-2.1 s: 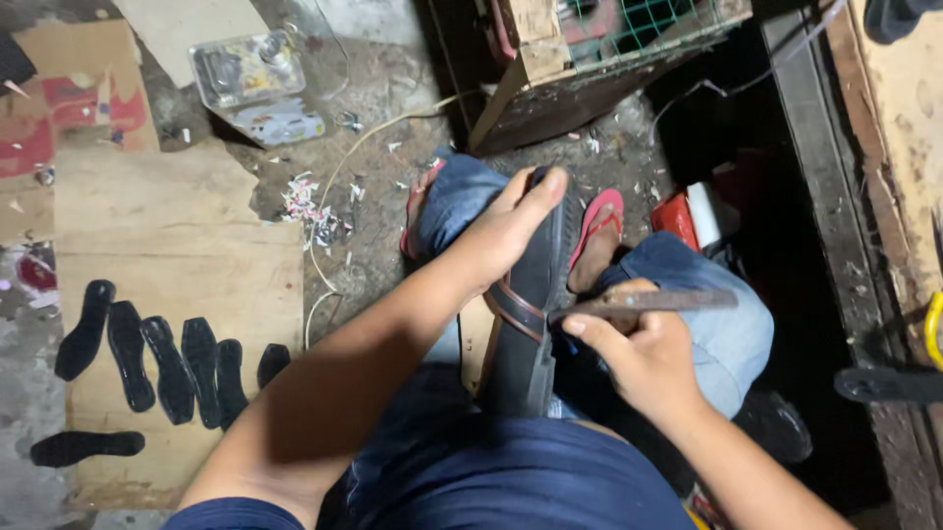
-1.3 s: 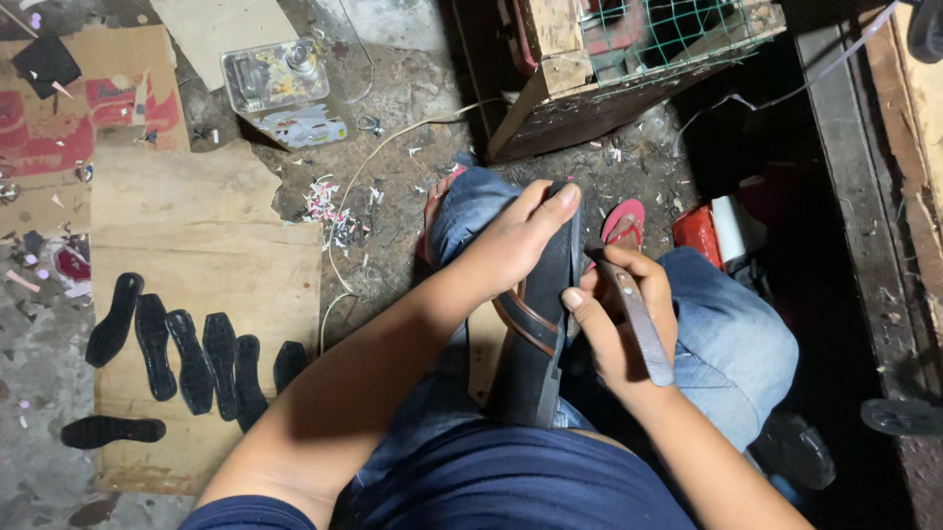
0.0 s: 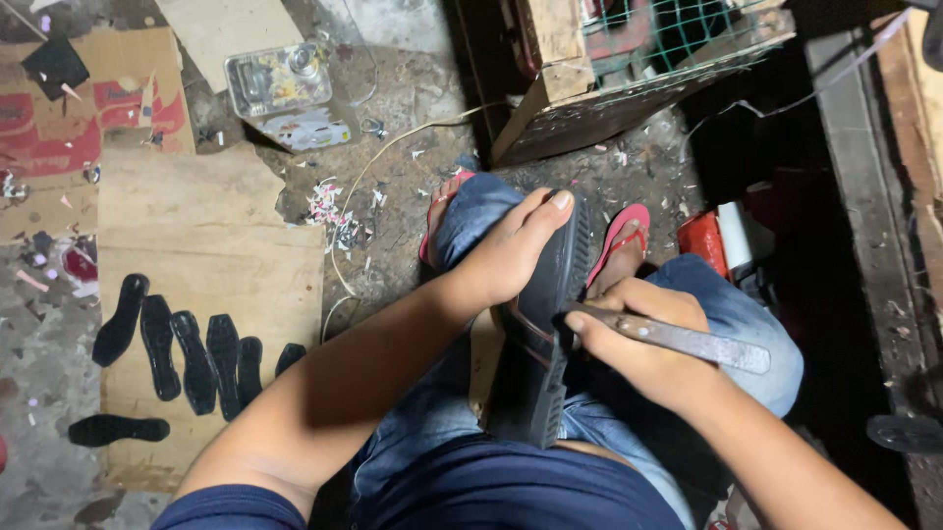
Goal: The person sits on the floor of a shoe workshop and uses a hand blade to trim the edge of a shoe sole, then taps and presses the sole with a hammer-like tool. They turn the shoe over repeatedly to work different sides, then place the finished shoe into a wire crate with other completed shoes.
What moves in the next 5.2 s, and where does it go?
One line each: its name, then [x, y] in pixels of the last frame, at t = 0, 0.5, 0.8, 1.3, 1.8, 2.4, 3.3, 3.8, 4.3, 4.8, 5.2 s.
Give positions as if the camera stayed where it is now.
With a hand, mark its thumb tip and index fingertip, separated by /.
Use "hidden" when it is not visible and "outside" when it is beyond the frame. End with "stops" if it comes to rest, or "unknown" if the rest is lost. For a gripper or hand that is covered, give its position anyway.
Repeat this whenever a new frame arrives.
black shoe with brown-trimmed strap on a wooden last: [535, 324] [532, 317] [534, 320] [535, 319] [536, 290] [533, 264] [685, 362] [661, 458] [528, 447] [511, 269] [521, 259]
cobbler's hammer with long flat metal head and wooden handle: [660, 333] [667, 297] [679, 289] [641, 359] [653, 289] [654, 173] [816, 426] outside outside [642, 432] [648, 388]
left hand: [562, 199]/[575, 214] [572, 197]/[580, 214] [581, 200]/[587, 198] [562, 185]/[579, 197] [561, 162]/[578, 172] [555, 145]/[571, 155] [692, 431]/[758, 315] [690, 511]/[759, 454] [529, 436]/[544, 436] [536, 294]/[526, 267] [548, 306]/[519, 258]
right hand: [584, 329]/[605, 334] [594, 297]/[606, 299] [601, 286]/[613, 293] [584, 339]/[592, 339] [592, 268]/[600, 275] [596, 160]/[605, 177] [833, 415]/[786, 429] [746, 501]/[746, 486] outside [577, 408]/[592, 412] [588, 366]/[598, 378]

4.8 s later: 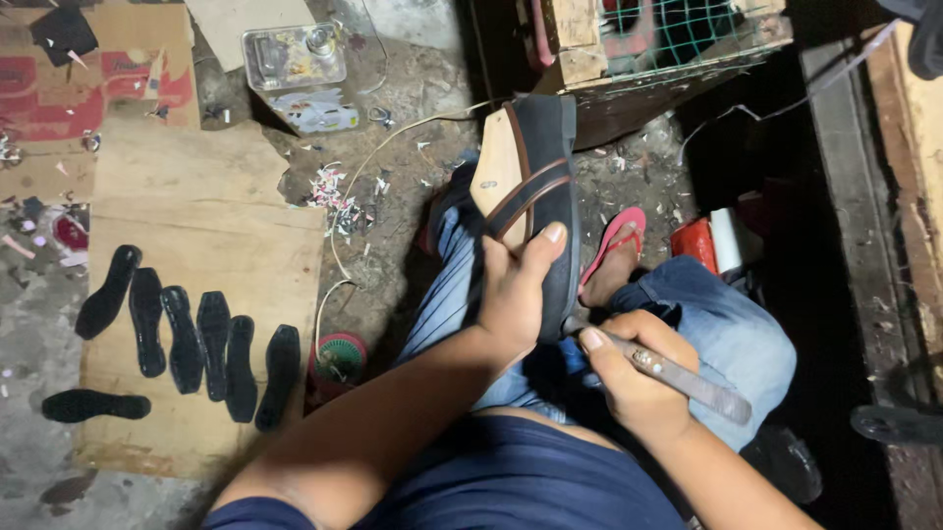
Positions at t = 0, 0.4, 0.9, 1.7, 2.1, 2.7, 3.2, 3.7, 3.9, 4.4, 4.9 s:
black shoe with brown-trimmed strap on a wooden last: [530, 206] [540, 198] [623, 233] [631, 308] [636, 278] [637, 257] [624, 238] [626, 260] [636, 224] [650, 295] [651, 298]
cobbler's hammer with long flat metal head and wooden handle: [651, 364] [658, 321] [731, 384] [761, 407] [762, 334] [731, 226] [720, 238] [668, 182] [773, 269] outside outside
left hand: [556, 226]/[543, 209] [565, 240]/[536, 201] [603, 289]/[596, 226] [635, 221]/[595, 203] [645, 196]/[608, 175] [640, 179]/[612, 159] [626, 168]/[600, 152] [625, 187]/[602, 158] [601, 188]/[586, 158] [601, 263]/[586, 233] [599, 259]/[585, 233]
right hand: [589, 342]/[602, 348] [601, 301]/[609, 315] [643, 387]/[689, 343] [705, 399]/[720, 402] [695, 333]/[720, 329] [663, 256]/[689, 257] [655, 244]/[684, 248] [633, 233]/[668, 224] [704, 282]/[708, 276] [830, 495]/[853, 449] [706, 468]/[702, 437]

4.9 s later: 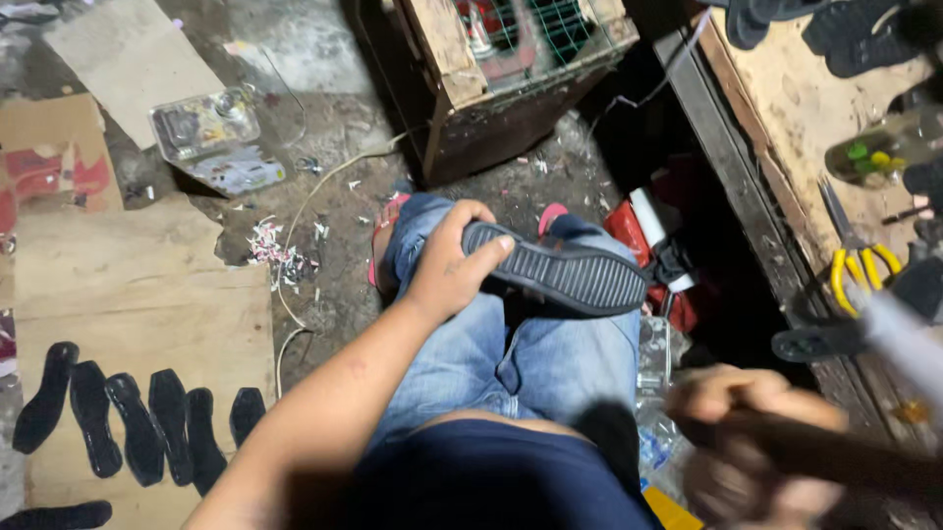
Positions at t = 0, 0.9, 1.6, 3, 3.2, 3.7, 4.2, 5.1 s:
black shoe with brown-trimmed strap on a wooden last: [557, 271] [569, 274] [561, 288] [588, 278] [588, 278] [586, 271] stops
cobbler's hammer with long flat metal head and wooden handle: [855, 434] [603, 289] [716, 319] [903, 422] [650, 357] [869, 525] [709, 351] [758, 305]
left hand: [503, 246]/[488, 226] [520, 250]/[501, 225] [512, 318]/[510, 252] [567, 281]/[580, 261] [580, 272]/[589, 255] [611, 271]/[644, 234] [619, 275]/[677, 262] [607, 273]/[651, 225]
right hand: [629, 410]/[624, 384] [595, 356]/[617, 334] [668, 395]/[674, 353] [679, 425]/[686, 418] [640, 404]/[666, 395] [678, 397]/[697, 390] [687, 379]/[703, 379] [718, 375]/[719, 378]

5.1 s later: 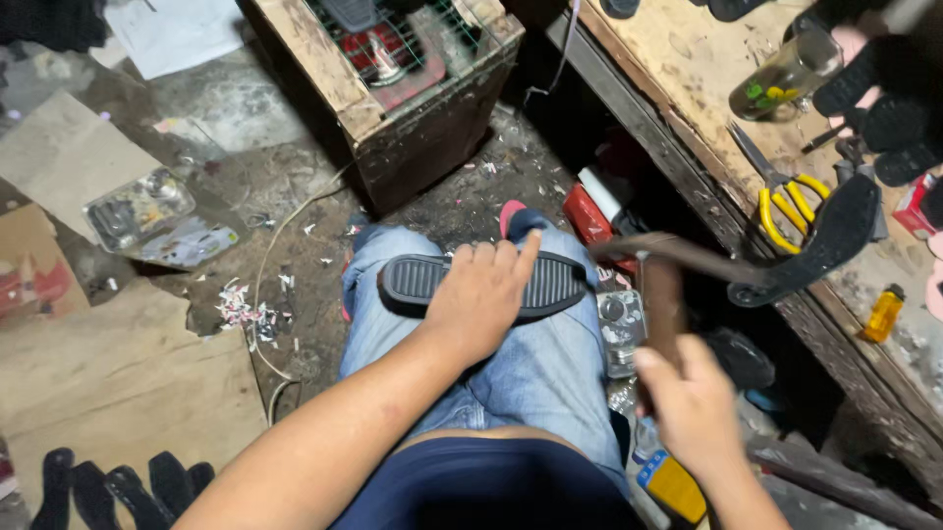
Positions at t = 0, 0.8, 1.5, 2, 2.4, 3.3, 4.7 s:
black shoe with brown-trimmed strap on a wooden last: [483, 286] [475, 285] [458, 282] [506, 291] [412, 370] [362, 436] [299, 476]
cobbler's hammer with long flat metal head and wooden handle: [665, 280] [536, 302] [527, 301] [640, 398] [522, 480] [489, 429] [550, 449]
left hand: [504, 284]/[532, 229] [439, 304]/[451, 266] [414, 313]/[394, 259] [516, 323]/[518, 244] [342, 322]/[398, 255] [353, 380]/[374, 285] [315, 475]/[291, 325]
right hand: [642, 358]/[647, 359] [550, 360]/[570, 356] [544, 387]/[548, 379] [609, 380]/[608, 355] [504, 493]/[501, 417] [496, 410]/[510, 403] [564, 451]/[586, 422]

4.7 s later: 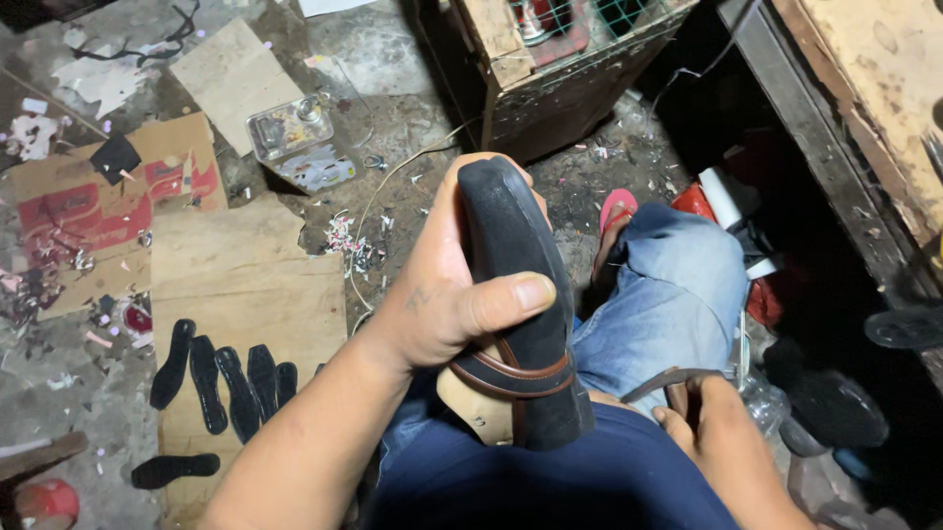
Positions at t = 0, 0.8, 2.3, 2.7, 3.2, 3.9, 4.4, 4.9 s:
black shoe with brown-trimmed strap on a wooden last: [516, 302] [598, 305] [561, 287] [547, 296] [534, 290] [573, 292] [578, 294] [573, 287]
cobbler's hammer with long flat metal head and wooden handle: [675, 387] [705, 369] stops
left hand: [544, 295]/[524, 181] [660, 375]/[586, 196] [613, 323]/[544, 195] [598, 313]/[540, 196] [556, 259]/[550, 163] [581, 301]/[626, 195] [583, 310]/[624, 210] [572, 305]/[607, 202]
right hand: [666, 409]/[694, 389] [634, 373]/[612, 320] [598, 373]/[630, 341] [600, 368]/[634, 353] [595, 350]/[600, 322] [614, 336]/[628, 307] [609, 318]/[641, 309] [621, 350]/[609, 326]

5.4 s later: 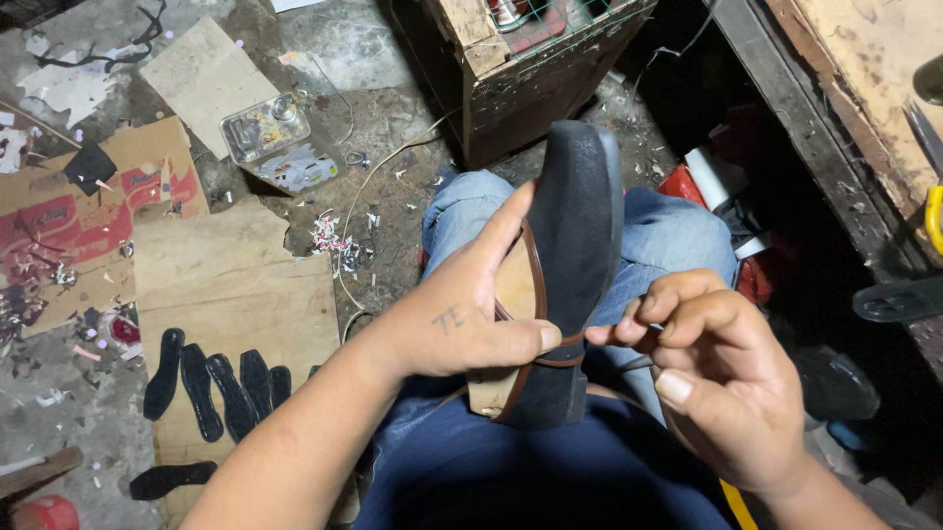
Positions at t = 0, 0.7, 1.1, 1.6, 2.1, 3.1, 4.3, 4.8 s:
black shoe with brown-trimmed strap on a wooden last: [553, 280] [548, 282] [508, 273] [494, 283] [454, 261] [472, 254] [452, 243] [425, 225]
cobbler's hammer with long flat metal head and wooden handle: hidden hidden [687, 358] [687, 358] [661, 364] [596, 269] [652, 280] [654, 314]
left hand: [551, 338]/[555, 172] [543, 328]/[545, 180] [495, 285]/[509, 187] [481, 276]/[497, 213] [456, 280]/[439, 184] [485, 267]/[457, 183] [455, 250]/[445, 169] [433, 239]/[408, 175]
right hand: [671, 379]/[674, 344] [697, 314]/[702, 301] [584, 347]/[571, 316] [570, 360]/[556, 339] [645, 404]/[688, 370] [560, 290]/[562, 297] [612, 293]/[620, 295] [639, 333]/[640, 286]

